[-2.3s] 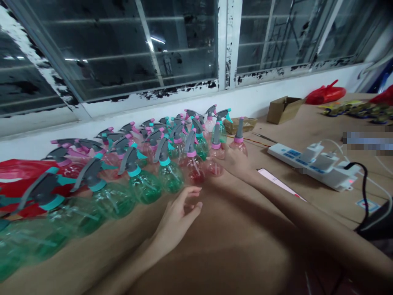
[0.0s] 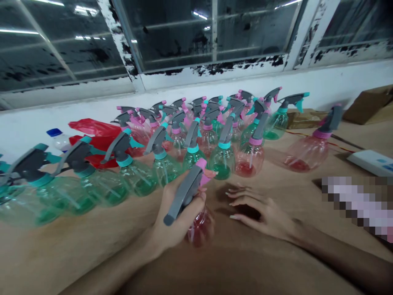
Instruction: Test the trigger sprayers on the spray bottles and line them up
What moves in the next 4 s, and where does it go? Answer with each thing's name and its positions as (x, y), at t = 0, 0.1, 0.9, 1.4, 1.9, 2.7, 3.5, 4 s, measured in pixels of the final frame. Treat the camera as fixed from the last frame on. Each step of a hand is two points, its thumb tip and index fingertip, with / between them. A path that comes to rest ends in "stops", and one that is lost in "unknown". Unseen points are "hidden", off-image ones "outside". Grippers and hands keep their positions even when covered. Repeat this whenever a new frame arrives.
left hand: (203, 194)/(206, 192) (205, 194)/(211, 189) (210, 197)/(218, 188) (208, 197)/(218, 193) (206, 196)/(215, 197) (205, 201)/(214, 198) (206, 194)/(214, 192) (206, 195)/(213, 195)
right hand: (236, 218)/(231, 207) (235, 219)/(227, 203) (234, 218)/(224, 197) stops

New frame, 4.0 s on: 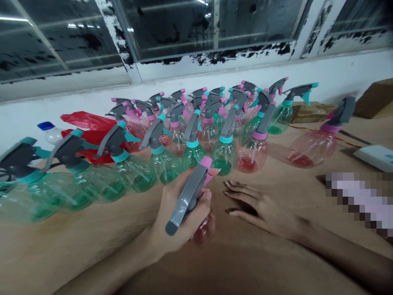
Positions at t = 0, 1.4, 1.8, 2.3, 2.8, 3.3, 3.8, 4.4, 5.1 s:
left hand: (206, 193)/(214, 193) (202, 193)/(209, 187) (203, 189)/(205, 191) (203, 189)/(207, 191) (203, 188)/(206, 191) (203, 188)/(207, 190) (205, 193)/(212, 191) (204, 190)/(214, 180) (204, 191)/(213, 180)

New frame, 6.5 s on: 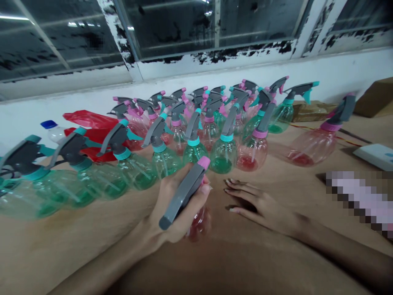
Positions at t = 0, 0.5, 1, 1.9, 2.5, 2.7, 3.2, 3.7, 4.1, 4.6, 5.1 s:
pink spray bottle with grey trigger head: (192, 206) (194, 202) (210, 199) (309, 154) (288, 138) stops
pink spray bottle with grey trigger head: (321, 137) (321, 137) (321, 137) (321, 137) (321, 137) (321, 137) (321, 137) (313, 132) (336, 135) (268, 195) (193, 200)
left hand: (207, 184)/(207, 189) (206, 184)/(214, 177) (221, 182)/(226, 177) (314, 178)/(299, 146) (273, 214)/(268, 185) (274, 213)/(270, 185) (272, 212)/(266, 184) (268, 207)/(266, 182) (270, 198)/(267, 180) (281, 224)/(263, 156) (211, 199)/(200, 166)
right hand: (235, 211)/(226, 191) (234, 211)/(225, 192) (235, 225)/(225, 190) (297, 169)/(300, 149) (281, 145)/(292, 137) (280, 142)/(290, 134) (307, 141)/(308, 134) (309, 137)/(321, 120) (331, 146)/(340, 128) (268, 233)/(267, 193) (170, 255)/(185, 194)

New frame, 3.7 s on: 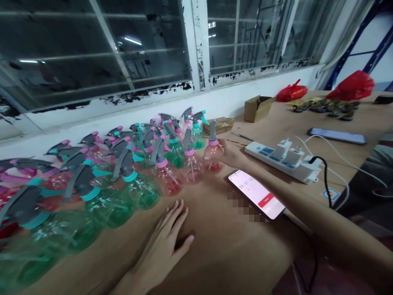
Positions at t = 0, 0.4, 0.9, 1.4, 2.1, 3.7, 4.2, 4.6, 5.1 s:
pink spray bottle with grey trigger head: (214, 152) (220, 154) (166, 237) outside outside hidden outside stops
left hand: (190, 236)/(188, 209) (184, 228)/(184, 208) (158, 272)/(146, 203) (72, 289)/(73, 244) (57, 286)/(77, 248) unknown
right hand: (210, 157)/(215, 142) (215, 165)/(220, 148) (153, 287)/(165, 233) outside/(77, 280) outside/(116, 263) (137, 291)/(135, 260) stops

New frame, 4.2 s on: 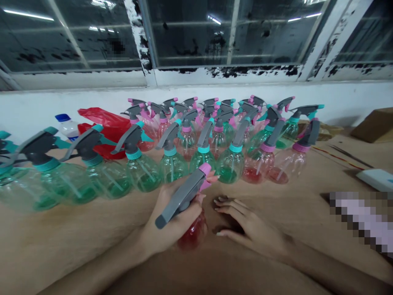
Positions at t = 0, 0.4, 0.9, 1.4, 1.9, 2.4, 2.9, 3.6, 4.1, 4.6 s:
left hand: (201, 196)/(214, 190) (199, 197)/(215, 183) (201, 196)/(215, 182) (198, 202)/(211, 195) (200, 205)/(211, 205) (203, 199)/(210, 196) (202, 200)/(210, 195) (201, 200)/(207, 200) (200, 200)/(207, 199) (199, 199)/(208, 192)

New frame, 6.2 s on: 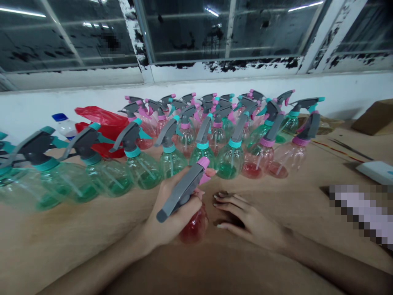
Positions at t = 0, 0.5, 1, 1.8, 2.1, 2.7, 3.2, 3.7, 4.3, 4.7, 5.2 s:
pink spray bottle with grey trigger head: (190, 206) (189, 206) (187, 205) (189, 204) (189, 204) (189, 204) (189, 204) (187, 206) (189, 202) (212, 199) (295, 201)
left hand: (199, 197)/(206, 196) (199, 196)/(205, 196) (195, 192)/(202, 190) (198, 189)/(199, 193) (198, 188)/(203, 187) (199, 189)/(203, 190) (198, 190)/(201, 192) (195, 193)/(197, 193) (199, 187)/(204, 180) (221, 183)/(226, 178) (330, 186)/(311, 172)
right hand: (223, 228)/(214, 206) (222, 228)/(213, 206) (222, 227)/(214, 206) (222, 228)/(214, 206) (222, 229)/(214, 206) (223, 228)/(214, 207) (222, 228)/(214, 206) (222, 228)/(214, 206) (222, 228)/(214, 202) (231, 249)/(224, 197) (282, 245)/(278, 197)

